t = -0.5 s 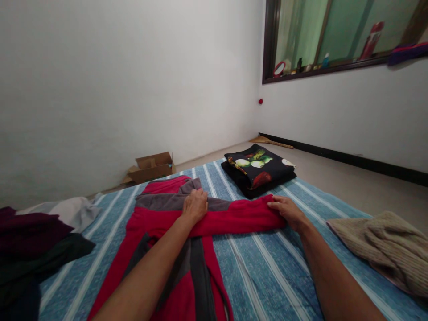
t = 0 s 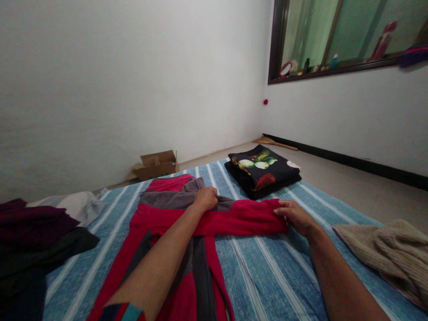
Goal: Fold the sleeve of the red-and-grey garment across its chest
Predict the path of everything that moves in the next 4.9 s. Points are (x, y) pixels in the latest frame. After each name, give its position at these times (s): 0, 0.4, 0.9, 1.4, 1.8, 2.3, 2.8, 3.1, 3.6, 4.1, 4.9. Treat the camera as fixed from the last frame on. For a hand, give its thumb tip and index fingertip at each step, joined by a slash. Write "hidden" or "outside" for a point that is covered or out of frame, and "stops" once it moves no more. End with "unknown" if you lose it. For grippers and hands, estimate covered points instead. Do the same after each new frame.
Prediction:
red-and-grey fleece jacket: (177, 237) (178, 236) (178, 235) (177, 236) (180, 231) (183, 235) (181, 234) (183, 236) (182, 240) stops
left hand: (213, 202)/(216, 199) (222, 206)/(223, 200) (237, 216)/(231, 204) (241, 216)/(240, 201) (250, 217)/(243, 200) (256, 216)/(252, 203) (264, 225)/(253, 205) (264, 228)/(253, 207) unknown
right hand: (272, 212)/(268, 209) (269, 208)/(267, 209) (275, 218)/(271, 214) (275, 214)/(270, 210) (276, 206)/(273, 204) (277, 210)/(277, 201) (280, 210)/(283, 194) (281, 214)/(281, 195) (280, 215)/(281, 199) (279, 215)/(277, 203) (255, 220)/(255, 214)

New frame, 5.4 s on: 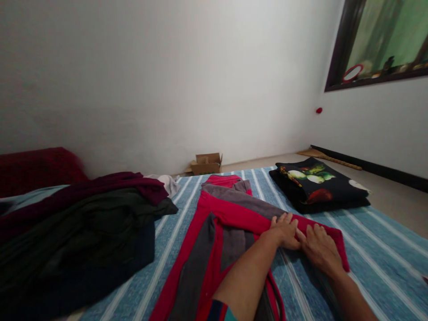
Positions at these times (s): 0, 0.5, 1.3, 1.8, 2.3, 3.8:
red-and-grey fleece jacket: (234, 232) (236, 234) (237, 234) (236, 233) (237, 233) (225, 239)
left hand: (305, 247)/(298, 221) (226, 198)/(223, 196) (202, 199)/(203, 203) (204, 186)/(204, 187) (205, 186)/(206, 189) (209, 236)/(212, 222)
right hand: (300, 237)/(305, 229) (296, 245)/(299, 235) (297, 248)/(288, 240) (289, 245)/(287, 236) (285, 243)/(288, 232) (214, 222)/(212, 220)

